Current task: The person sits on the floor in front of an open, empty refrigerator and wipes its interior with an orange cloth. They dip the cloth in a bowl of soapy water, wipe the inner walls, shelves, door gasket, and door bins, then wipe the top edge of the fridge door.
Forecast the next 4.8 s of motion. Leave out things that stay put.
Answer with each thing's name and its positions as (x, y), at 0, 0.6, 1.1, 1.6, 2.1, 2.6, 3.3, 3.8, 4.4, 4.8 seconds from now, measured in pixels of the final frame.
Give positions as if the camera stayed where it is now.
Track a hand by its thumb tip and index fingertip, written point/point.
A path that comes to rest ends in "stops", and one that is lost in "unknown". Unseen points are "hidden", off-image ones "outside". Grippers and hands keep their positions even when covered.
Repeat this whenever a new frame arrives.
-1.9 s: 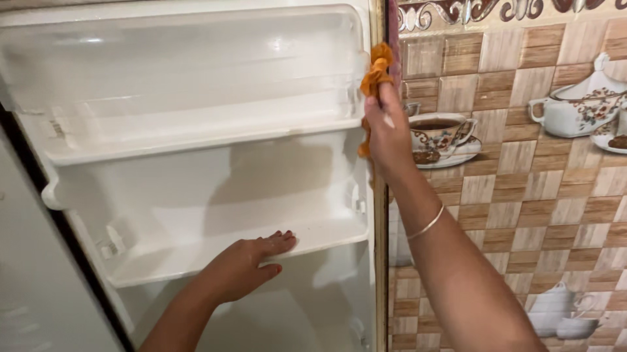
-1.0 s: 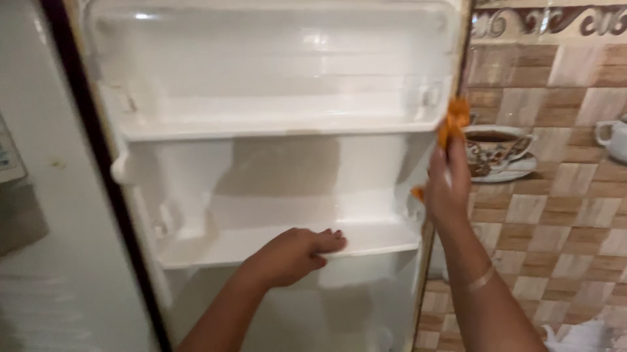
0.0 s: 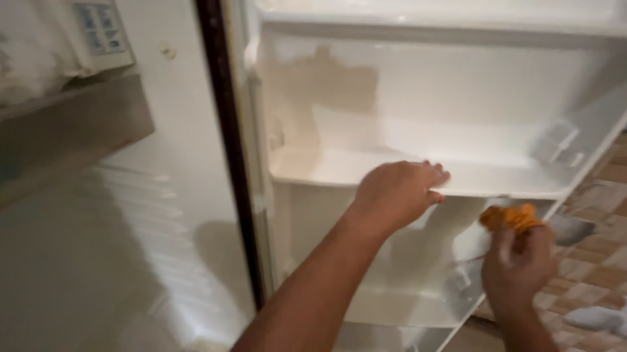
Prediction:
orange cloth: (511, 219) (456, 170) (432, 182) (392, 104) (432, 142) (301, 143) (386, 152) (434, 150) outside outside
left hand: (440, 199)/(442, 181) (411, 202)/(408, 174) (400, 208)/(397, 180) (402, 203)/(397, 182) (394, 203)/(392, 192) (370, 197)/(366, 188) (338, 174)/(330, 175) (395, 180)/(359, 161) outside unknown
right hand: (503, 227)/(509, 233) (453, 173)/(458, 163) (439, 176)/(436, 158) (404, 139)/(391, 121) (470, 164)/(425, 156) (341, 176)/(305, 161) (397, 162)/(388, 161) (433, 147)/(422, 135) outside outside

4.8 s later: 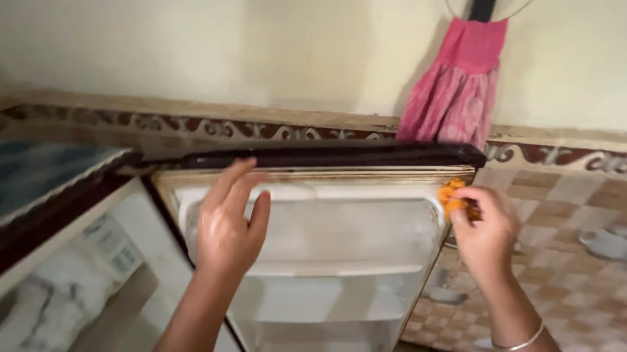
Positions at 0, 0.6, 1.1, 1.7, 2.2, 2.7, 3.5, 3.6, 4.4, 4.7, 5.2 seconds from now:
orange cloth: (455, 199) (439, 199) (425, 199) (440, 234) (437, 210) (456, 201) (208, 196) (191, 194) (193, 232) (193, 243) (237, 240)
left hand: (262, 187)/(258, 172) (282, 136)/(289, 125) (285, 147)/(280, 127) (283, 148)/(269, 128) (276, 150)/(262, 132) (290, 145)/(274, 125) (165, 258)/(175, 243) (156, 272)/(170, 260) (121, 315)/(136, 306) (120, 313)/(138, 303) (189, 292)/(203, 288)
right hand: (458, 201)/(462, 192) (292, 200)/(290, 192) (447, 201)/(435, 185) (448, 250)/(449, 231) (444, 230)/(449, 203) (461, 222)/(460, 197) (221, 213)/(214, 202) (205, 204)/(202, 194) (227, 281)/(225, 266) (204, 235)/(210, 224) (239, 277)/(240, 269)

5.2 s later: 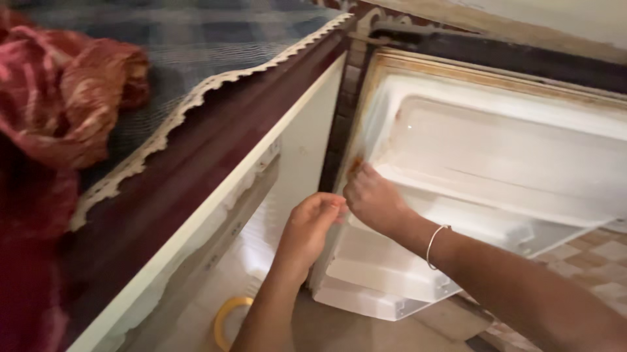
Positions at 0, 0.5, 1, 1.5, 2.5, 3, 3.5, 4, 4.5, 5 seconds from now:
orange cloth: (357, 165) (419, 202) (431, 204) (498, 216) (566, 222) (389, 214) (571, 202) (532, 190) (530, 201) (473, 217)
clear plastic compartment flap: (509, 156) (509, 156) (509, 156) (509, 156) (519, 151) (542, 138) (547, 131) (551, 126) (558, 127) (551, 131)
left hand: (334, 205)/(342, 204) (351, 205)/(360, 207) (388, 191)/(397, 197) (366, 187)/(374, 196) (427, 131)/(447, 146) (443, 110)/(456, 146) (460, 105)/(459, 149) (465, 102)/(459, 149) (463, 106)/(460, 150) (457, 109)/(452, 154)
right hand: (356, 202)/(355, 194) (434, 195)/(428, 177) (428, 196)/(448, 163) (495, 215)/(527, 182) (554, 247)/(568, 220) (388, 206)/(396, 190) (559, 224)/(568, 202) (538, 216)/(537, 189) (533, 229)/(536, 215) (516, 208)/(492, 192)

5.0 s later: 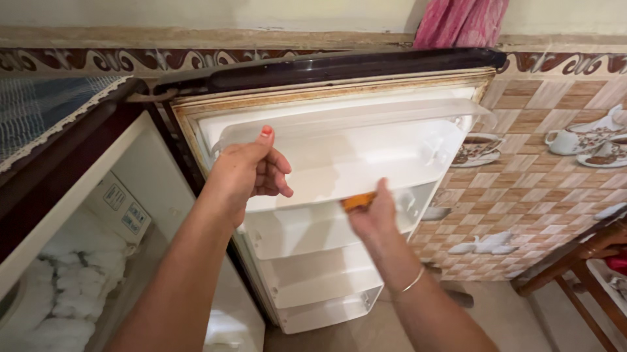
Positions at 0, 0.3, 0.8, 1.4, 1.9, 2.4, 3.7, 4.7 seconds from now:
orange cloth: (359, 201) (410, 190) (289, 216) (300, 233) (420, 143) (309, 151) (259, 206) (331, 162)
left hand: (265, 127)/(281, 168) (262, 129)/(277, 171) (267, 132)/(281, 177) (264, 134)/(274, 179) (264, 133)/(272, 180) (264, 135)/(273, 180) (266, 137)/(264, 185) (262, 132)/(267, 178)
right hand: (386, 181)/(366, 173) (433, 170)/(416, 158) (306, 192)/(292, 188) (305, 214)/(287, 215) (415, 144)/(433, 139) (338, 131)/(313, 130) (253, 196)/(256, 200) (327, 172)/(333, 172)

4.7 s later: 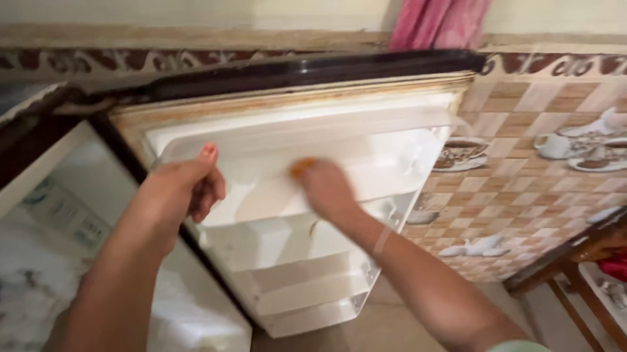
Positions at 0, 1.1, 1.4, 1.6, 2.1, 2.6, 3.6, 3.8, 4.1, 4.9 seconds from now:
orange cloth: (302, 167) (373, 180) (382, 210) (435, 199) (337, 138) (316, 156) (190, 196) (299, 180) (421, 166) (395, 135)
clear plastic compartment flap: (313, 135) (307, 146) (303, 159) (292, 163) (294, 163) (289, 167) (309, 163) (327, 162) (308, 169) (335, 126)
left hand: (210, 146)/(218, 195) (214, 161)/(237, 193) (224, 198)/(243, 196) (224, 207)/(234, 200) (228, 206)/(235, 198) (230, 209)/(238, 200) (149, 248)/(197, 211) (189, 228)/(222, 207) (238, 211)/(253, 201) (248, 149)/(219, 153)
right hand: (298, 179)/(305, 178) (402, 195)/(386, 180) (396, 210)/(393, 200) (449, 197)/(451, 188) (344, 137)/(343, 122) (329, 173)/(321, 164) (204, 224)/(178, 210) (305, 204)/(287, 195) (426, 178)/(418, 171) (401, 121)/(412, 120)

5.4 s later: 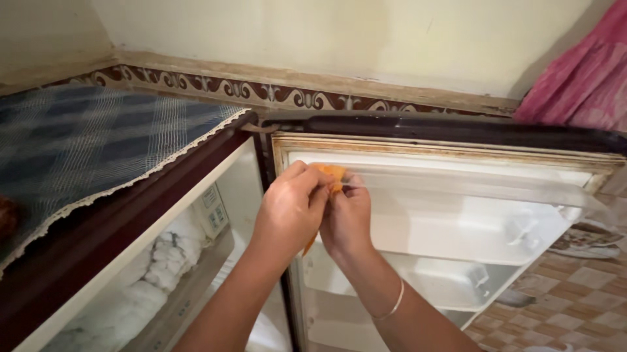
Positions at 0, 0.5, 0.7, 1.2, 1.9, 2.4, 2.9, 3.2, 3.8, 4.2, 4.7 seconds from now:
orange cloth: (328, 178) (460, 213) (367, 204) (413, 200) (315, 213) (409, 229) (417, 209) (435, 209) (531, 229) (431, 209) (503, 242)
clear plastic compartment flap: (446, 188) (425, 201) (429, 210) (426, 210) (430, 214) (431, 216) (431, 214) (432, 212) (415, 213) (416, 214) (408, 208)
left hand: (326, 186)/(328, 181) (325, 218)/(316, 219) (317, 217)/(296, 225) (311, 225)/(308, 221) (310, 228)/(311, 231) (310, 229)/(315, 227) (312, 226)/(318, 226) (342, 228)/(345, 223) (367, 229)/(370, 226) stops
right hand: (328, 183)/(329, 172) (472, 199)/(458, 193) (381, 193)/(367, 186) (423, 185)/(415, 186) (312, 215)/(305, 208) (416, 204)/(406, 210) (433, 191)/(416, 186) (450, 191)/(436, 190) (557, 223)/(545, 220) (451, 193)/(436, 189) (543, 232)/(522, 241)

